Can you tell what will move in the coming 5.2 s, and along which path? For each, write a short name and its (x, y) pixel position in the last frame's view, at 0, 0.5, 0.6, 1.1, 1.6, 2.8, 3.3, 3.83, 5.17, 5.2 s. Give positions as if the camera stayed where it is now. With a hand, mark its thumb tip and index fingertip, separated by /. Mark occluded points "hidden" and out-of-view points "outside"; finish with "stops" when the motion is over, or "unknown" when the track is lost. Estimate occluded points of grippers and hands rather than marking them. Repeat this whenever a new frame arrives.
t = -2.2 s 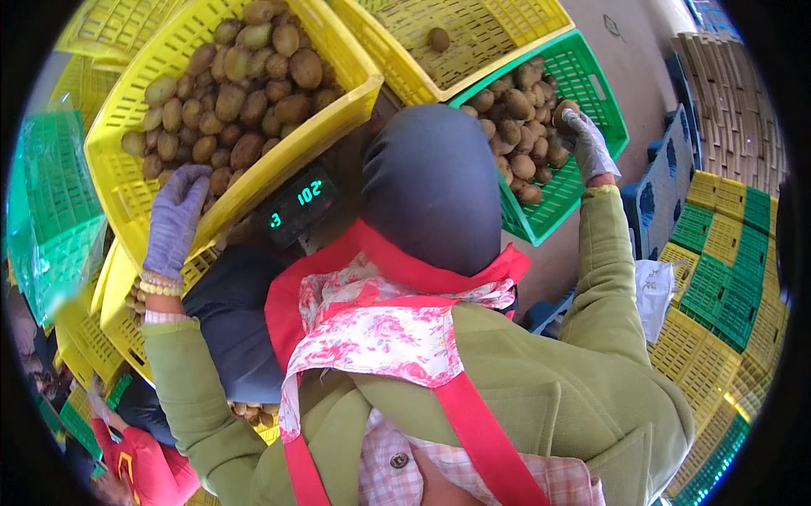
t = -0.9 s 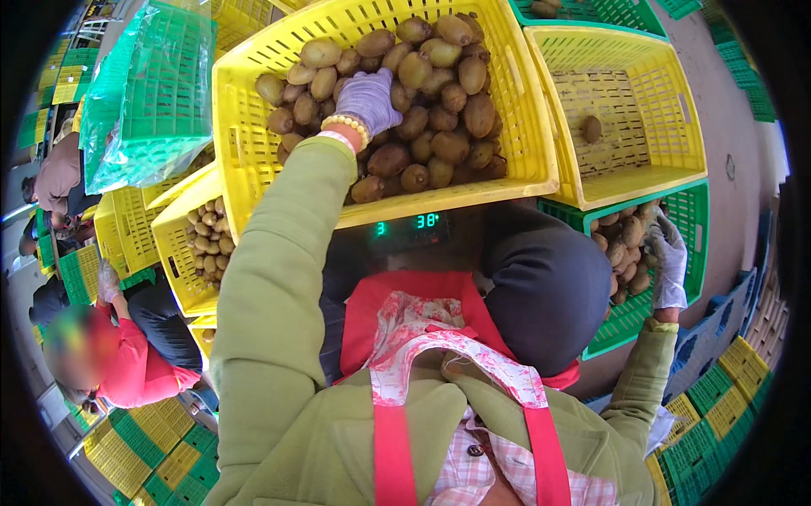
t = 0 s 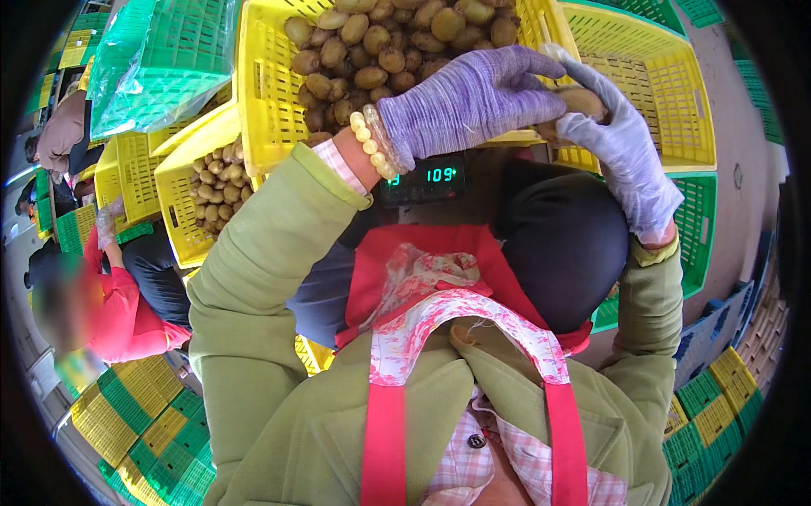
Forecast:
brown kiwi: (573, 109) (652, 229) (642, 239) hidden hidden hidden hidden hidden hidden hidden
greenish-brown kiwi: (448, 25) (448, 25) (450, 23) (461, 35) (555, 88) (642, 165) hidden hidden hidden hidden
large brown kiwi: (503, 32) (503, 32) (503, 32) (503, 32) (503, 32) (503, 32) (528, 66) (551, 31) (677, 143) (682, 146)
left hand: (552, 108)/(560, 82) (453, 45)/(435, 22) (462, 41)/(440, 6) (461, 28)/(459, 24) (544, 66)/(547, 72) (391, 23)/(385, 28) (500, 73)/(520, 64) (515, 57)/(512, 36) (460, 60)/(470, 60) (454, 61)/(463, 60)
right hand: (564, 121)/(563, 65) (645, 227)/(649, 216) (642, 238)/(652, 219) (640, 172)/(643, 145) (543, 113)/(542, 33) (632, 175)/(644, 137) (644, 207)/(651, 176) (647, 193)/(656, 164) (663, 143)/(663, 133) (669, 147)/(668, 139)

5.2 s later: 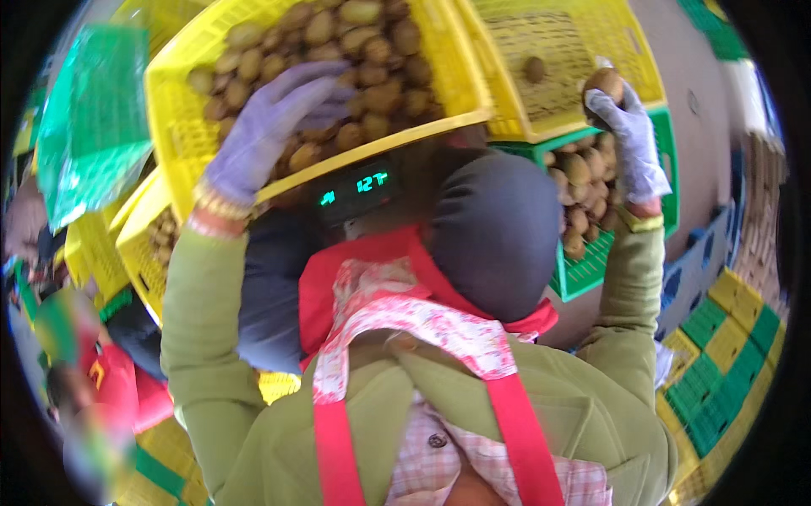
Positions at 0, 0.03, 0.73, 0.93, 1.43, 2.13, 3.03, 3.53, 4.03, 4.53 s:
large brown kiwi: (603, 91) (611, 93) (635, 180) (632, 185) (619, 151) (589, 101) (570, 92) (538, 72) (526, 74) hidden
left hand: (325, 79)/(346, 71) (319, 81)/(340, 73) (315, 85)/(326, 75) (312, 89)/(324, 79) (329, 131)/(338, 111) (333, 143)/(345, 120) (323, 127)/(333, 110) (299, 96)/(312, 85) (295, 92)/(303, 79) (338, 89)/(327, 67)
right hand: (592, 93)/(592, 82) (601, 95)/(600, 87) (623, 179)/(627, 173) (621, 183)/(623, 175) (609, 154)/(617, 140) (574, 110)/(586, 83) (561, 94)/(566, 79) (528, 71)/(528, 68) (511, 76)/(511, 74) (516, 81)/(522, 65)

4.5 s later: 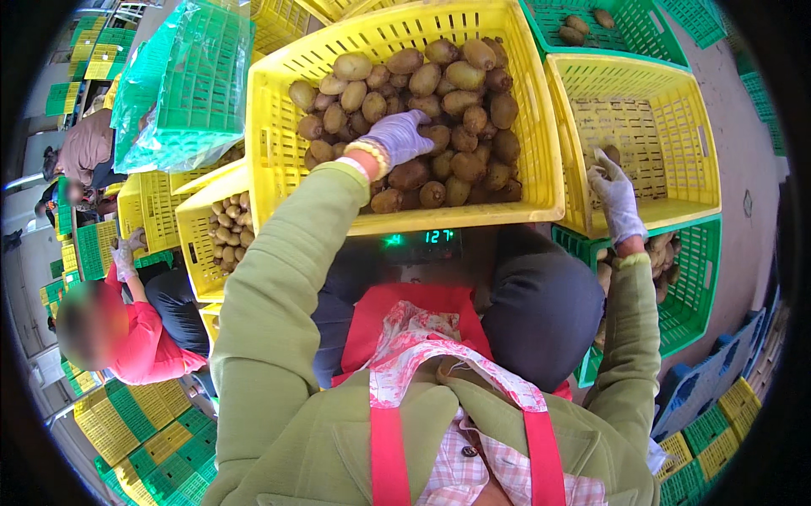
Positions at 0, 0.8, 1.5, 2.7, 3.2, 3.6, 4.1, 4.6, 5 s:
large greenish kiwi: (464, 75) (460, 82) (491, 146) (603, 152) (595, 149) hidden hidden hidden hidden
brown kiwi: hidden hidden hidden (433, 140) (428, 133) (457, 120) (524, 175) (648, 263) hidden
left hand: (430, 145)/(423, 120) (463, 82)/(446, 75) (484, 142)/(489, 142) (431, 136)/(427, 120) (439, 122)/(431, 110) (439, 102)/(461, 101) (501, 149)/(522, 155) (417, 183)/(410, 154) (427, 160)/(421, 142)
right hand: (589, 172)/(598, 154) (603, 177)/(608, 154) (550, 191)/(560, 125) (591, 159)/(606, 137) (598, 152)/(608, 131) (566, 162)/(573, 102) (533, 192)/(512, 125) (636, 270)/(649, 248) (647, 265)/(659, 237)

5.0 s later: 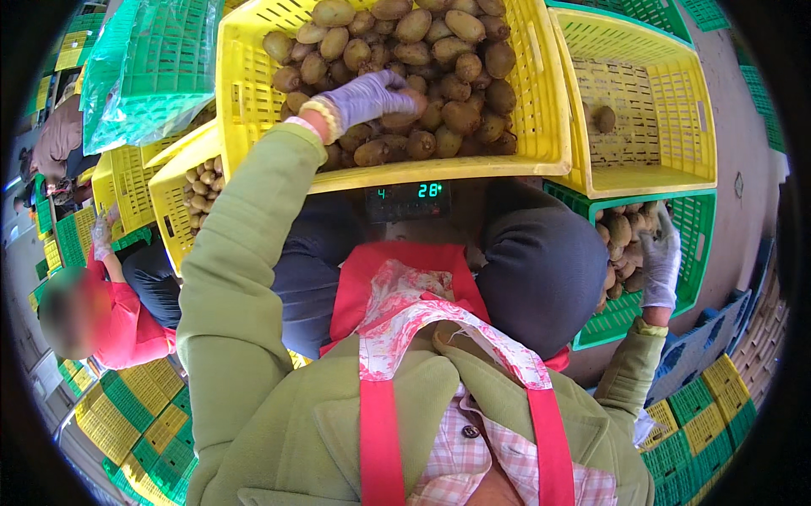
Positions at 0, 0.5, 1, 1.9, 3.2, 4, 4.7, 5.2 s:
reddish-brown kiwi: (403, 110) (457, 120) (515, 142) (600, 108) hidden hidden hidden hidden
brown kiwi: (411, 53) (411, 53) (411, 53) (446, 50) (535, 132) (642, 246) hidden hidden
oval tan kiwi: (413, 25) (413, 25) (413, 25) (413, 25) (413, 25) (413, 23) (457, 78) (506, 153)
left hand: (416, 109)/(407, 90) (464, 122)/(470, 93) (508, 137)/(505, 95) (457, 63)/(444, 42) (499, 111)/(505, 108) (426, 32)/(397, 32) (448, 78)/(450, 78) (504, 143)/(508, 139)
right hand: (644, 230)/(657, 203) (584, 175)/(591, 113) (525, 157)/(510, 84) (598, 120)/(611, 99) (533, 155)/(523, 83) (634, 251)/(645, 228) (600, 167)/(609, 112) (509, 178)/(480, 95)

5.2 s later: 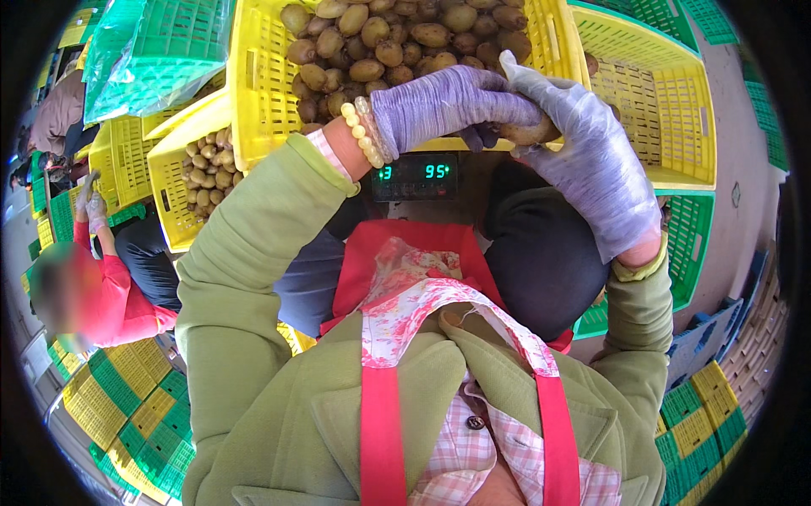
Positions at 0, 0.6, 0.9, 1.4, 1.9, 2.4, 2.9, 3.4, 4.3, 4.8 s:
oval tan kiwi: (530, 124) (659, 197) (649, 229) (641, 240) hidden hidden hidden hidden hidden hidden
large yellow-green kiwi: outside outside outside outside outside outside outside outside (475, 81) (502, 130)
left hand: (528, 115)/(528, 116) (484, 74)/(498, 81) (483, 76)/(491, 83) (465, 77)/(472, 79) (468, 81)/(471, 83) (467, 81)/(467, 82) (431, 70)/(428, 68) (364, 11)/outside (479, 81)/(476, 64) (514, 120)/(522, 103)
right hand: (530, 150)/(510, 66) (650, 207)/(664, 187) (640, 233)/(651, 219) (633, 239)/(649, 234) (633, 244)/(637, 239) (628, 246)/(629, 242) (641, 226)/(655, 210) (610, 149)/(617, 109) (547, 134)/(541, 55) (510, 156)/(483, 70)

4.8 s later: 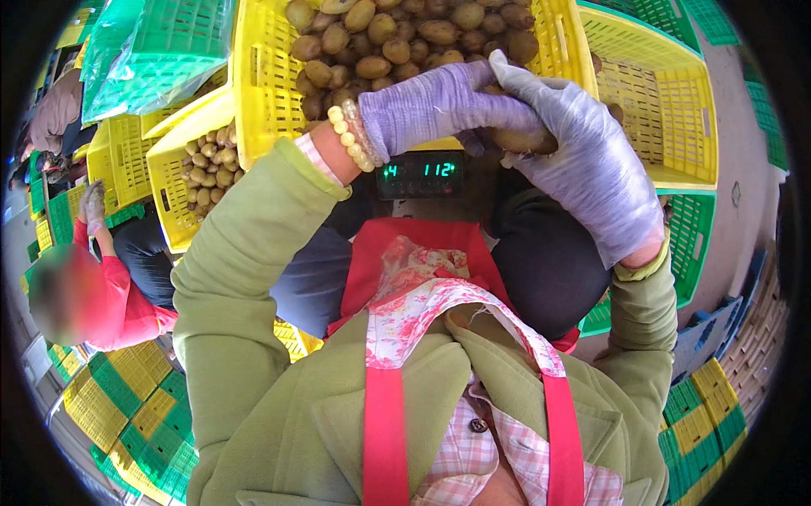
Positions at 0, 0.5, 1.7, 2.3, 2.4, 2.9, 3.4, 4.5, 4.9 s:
large yellow-green kiwi: (520, 130) (624, 115) hidden hidden hidden hidden hidden hidden hidden
small brown kiwi: hidden (364, 12) (328, 43) (360, 39) (362, 39) (413, 35) (414, 64) (389, 74) (448, 90)
left hand: (530, 121)/(535, 103) (406, 42)/(410, 41) (338, 51)/(328, 43) (373, 52)/(356, 40) (377, 51)/(359, 37) (425, 49)/(408, 29) (430, 52)/(430, 32) (393, 63)/(388, 53) (454, 89)/(441, 73)
right hand: (525, 156)/(501, 70) (619, 119)/(633, 101) (615, 125)/(614, 106) (620, 127)/(622, 110) (620, 125)/(622, 107) (624, 122)/(624, 103) (620, 118)/(621, 97) (585, 88)/(583, 61) (570, 83)/(568, 74)

